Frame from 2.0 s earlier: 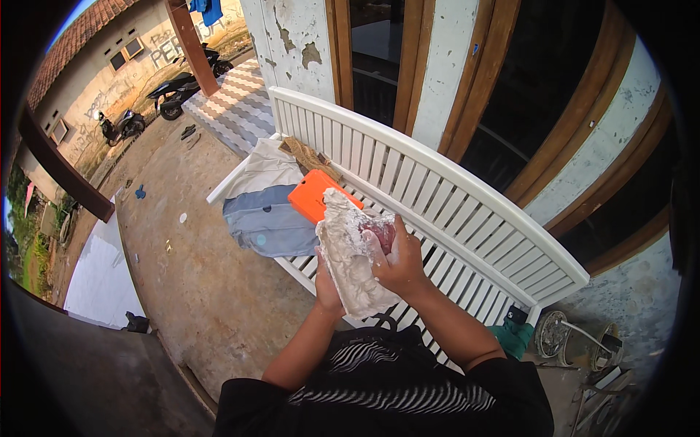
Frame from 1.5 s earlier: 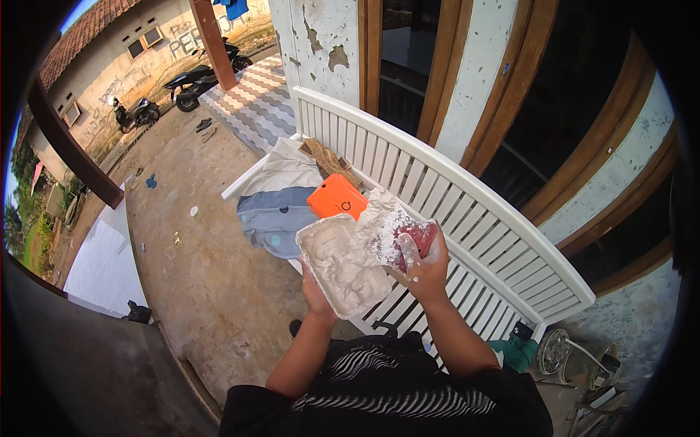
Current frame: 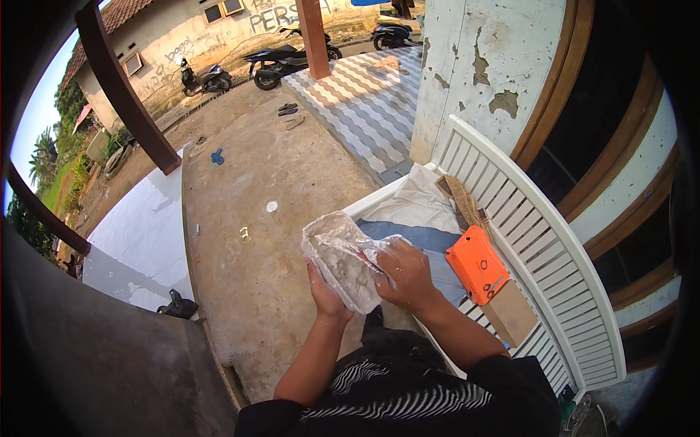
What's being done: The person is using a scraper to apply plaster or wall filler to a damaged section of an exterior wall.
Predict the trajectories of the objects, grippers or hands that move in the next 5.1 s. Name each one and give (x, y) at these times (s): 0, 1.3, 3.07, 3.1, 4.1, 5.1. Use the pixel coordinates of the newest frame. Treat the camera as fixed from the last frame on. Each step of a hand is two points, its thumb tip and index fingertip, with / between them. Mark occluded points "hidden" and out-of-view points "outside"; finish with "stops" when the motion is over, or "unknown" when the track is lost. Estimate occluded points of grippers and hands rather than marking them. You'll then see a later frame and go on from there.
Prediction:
white plastic tray of plaster: (341, 262) (346, 160) (333, 173) (333, 173) (312, 155) (315, 113)
red plaster-covered scraper: (377, 251) (339, 148) (386, 143) (387, 141) (337, 111) (342, 110)
left hand: (305, 256)/(333, 235) (337, 145)/(358, 153) (319, 147)/(347, 156) (318, 146)/(346, 156) (296, 137)/(321, 138) (298, 102)/(316, 100)
right hand: (379, 270)/(377, 259) (336, 158)/(344, 150) (397, 141)/(398, 138) (397, 139)/(399, 137) (336, 115)/(344, 116) (337, 118)/(338, 108)

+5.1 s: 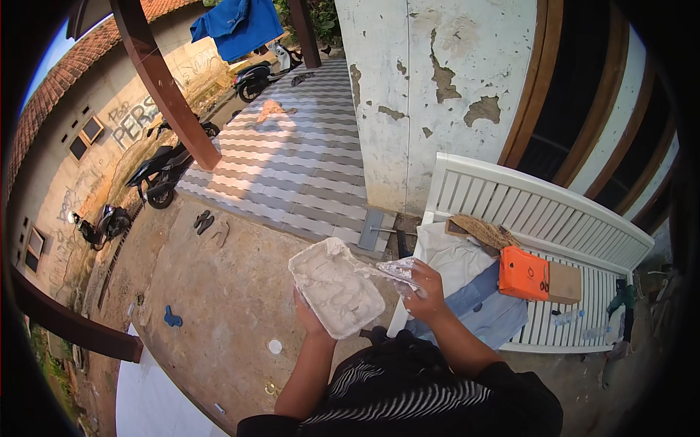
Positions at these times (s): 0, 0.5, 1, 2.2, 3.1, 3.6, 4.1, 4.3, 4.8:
white plastic tray of plaster: (336, 287) (342, 225) (332, 183) (396, 117) (396, 99) (388, 98) (411, 93) (413, 89) (400, 87)
red plaster-covered scraper: (394, 272) (391, 200) (385, 171) (436, 85) (434, 28) (416, 29) (426, 32) stops
thin dark hanging cable: (408, 38) (408, 38) (408, 38) (408, 38) (408, 38) (408, 38) (408, 38) (408, 38) (415, 18)
left hand: (294, 285)/(317, 262) (314, 210)/(337, 201) (314, 168)/(338, 164) (377, 106)/(396, 104) (379, 90)/(396, 87) (372, 91)/(389, 88) (395, 80)/(418, 84) (398, 77)/(418, 79) (382, 76)/(402, 75)
right hand: (396, 288)/(389, 275) (398, 213)/(400, 207) (387, 181)/(391, 177) (438, 92)/(439, 90) (435, 37)/(435, 32) (423, 40)/(419, 29) (435, 41)/(434, 36) stops

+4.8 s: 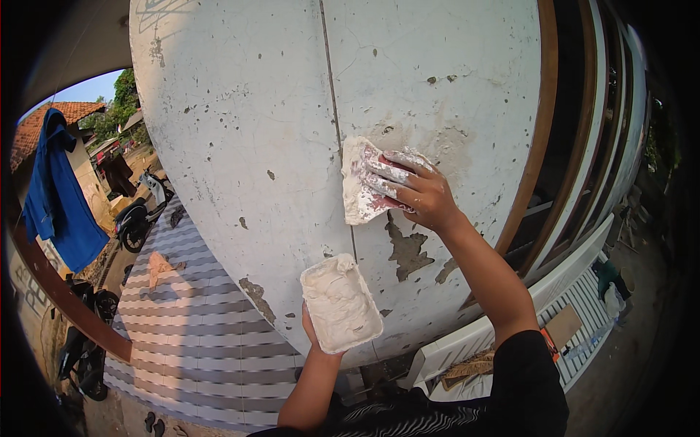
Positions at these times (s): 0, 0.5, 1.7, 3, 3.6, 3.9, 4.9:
white plastic tray of plaster: (341, 304) (350, 296) (309, 312) stops
red plaster-covered scraper: (370, 179) (366, 180) (355, 205) (389, 143) (433, 164) (420, 135) (363, 158)
thin dark hanging cable: (340, 153) (313, 155) (269, 162) (262, 156) (260, 159) (264, 155) (258, 157)
left hand: (303, 295)/(333, 272) (310, 288)/(339, 266) (271, 312)/(298, 284) (267, 315)/(291, 289) (269, 312)/(293, 285) stops
right hand: (391, 197)/(381, 186) (388, 199)/(377, 187) (386, 225)/(369, 208) (397, 147)/(399, 141) (437, 165)/(437, 160) (426, 138)/(426, 133) (382, 181)/(385, 152)

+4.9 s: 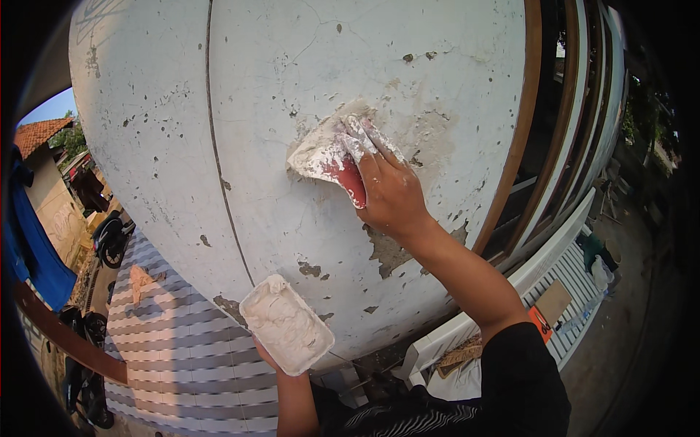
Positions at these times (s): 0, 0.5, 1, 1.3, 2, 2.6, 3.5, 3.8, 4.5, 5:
white plastic tray of plaster: (287, 324) (287, 322) (288, 328) (290, 328) (289, 332) (285, 329) (267, 334) (273, 337) (289, 336) (294, 333)
red plaster-covered scraper: (332, 153) (360, 214) (346, 131) (348, 154) (392, 158) (355, 199) (311, 211) (352, 247) (428, 207) (391, 189)
thin dark hanging cable: (218, 162) (220, 158) (223, 161) (227, 168) (218, 163) (214, 171) (199, 177) (210, 166) (223, 161) (226, 164)
left hand: (250, 328)/(274, 296) (251, 324)/(270, 296) (251, 332)/(273, 300) (257, 333)/(280, 301) (255, 334)/(270, 307) (250, 333)/(266, 304) (233, 341)/(247, 311) (240, 341)/(253, 312) (254, 339)/(269, 313) (259, 336)/(276, 308)
right hand: (357, 177)/(358, 144) (381, 243)/(377, 214) (362, 152)/(360, 131) (367, 176)/(365, 157) (417, 195)/(401, 164) (378, 222)/(366, 203) (332, 231)/(320, 212) (374, 268)/(363, 254) (428, 217)/(428, 207) (376, 223)/(376, 207)

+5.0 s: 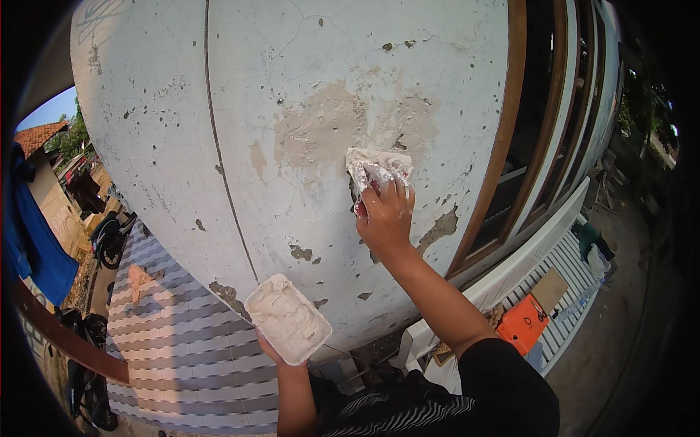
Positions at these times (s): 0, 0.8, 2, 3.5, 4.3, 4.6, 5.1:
white plastic tray of plaster: (288, 319) (293, 318) (290, 324) (315, 324) (341, 328) (353, 336) (325, 327)
red plaster-covered scraper: (377, 173) (373, 229) (372, 165) (378, 237) (395, 279) (387, 282) (382, 300)
thin dark hanging cable: (220, 155) (221, 153) (217, 154) (236, 164) (279, 157) stops
left hand: (254, 322)/(270, 294) (260, 320)/(276, 294) (256, 327)/(272, 300) (281, 327)/(298, 299) (301, 329)/(321, 301) (310, 334)/(334, 308) (292, 347)/(302, 310)
right hand: (364, 206)/(363, 191) (372, 252)/(370, 241) (368, 200)/(368, 188) (387, 255)/(386, 247) (399, 280)/(399, 264) (396, 288)/(396, 279) (404, 296)/(401, 288)

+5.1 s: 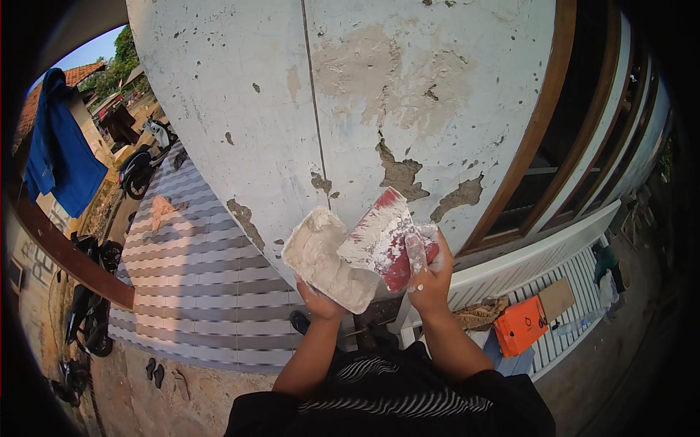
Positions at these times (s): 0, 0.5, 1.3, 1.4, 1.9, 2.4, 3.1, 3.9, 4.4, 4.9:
white plastic tray of plaster: (328, 260) (313, 257) (323, 259) (322, 260) (328, 268) (312, 272) (299, 273) (299, 274) (297, 275) hidden
red plaster-covered scraper: (387, 237) (351, 257) (357, 267) (357, 270) (370, 256) (440, 189) (384, 128) (370, 148) (370, 134) (397, 144)
left hand: (291, 273)/(309, 239) (280, 288)/(295, 238) (305, 287)/(313, 246) (313, 286)/(312, 247) (295, 282)/(305, 248) (269, 280)/(292, 246) (258, 282)/(278, 249) stops
right hand: (409, 238)/(408, 230) (370, 269)/(372, 253) (374, 271)/(371, 261) (375, 270)/(371, 261) (395, 262)/(383, 257) (438, 207)/(435, 197) (395, 158)/(395, 138) (397, 176)/(386, 153) (402, 163)/(389, 136) (432, 154)/(418, 140)

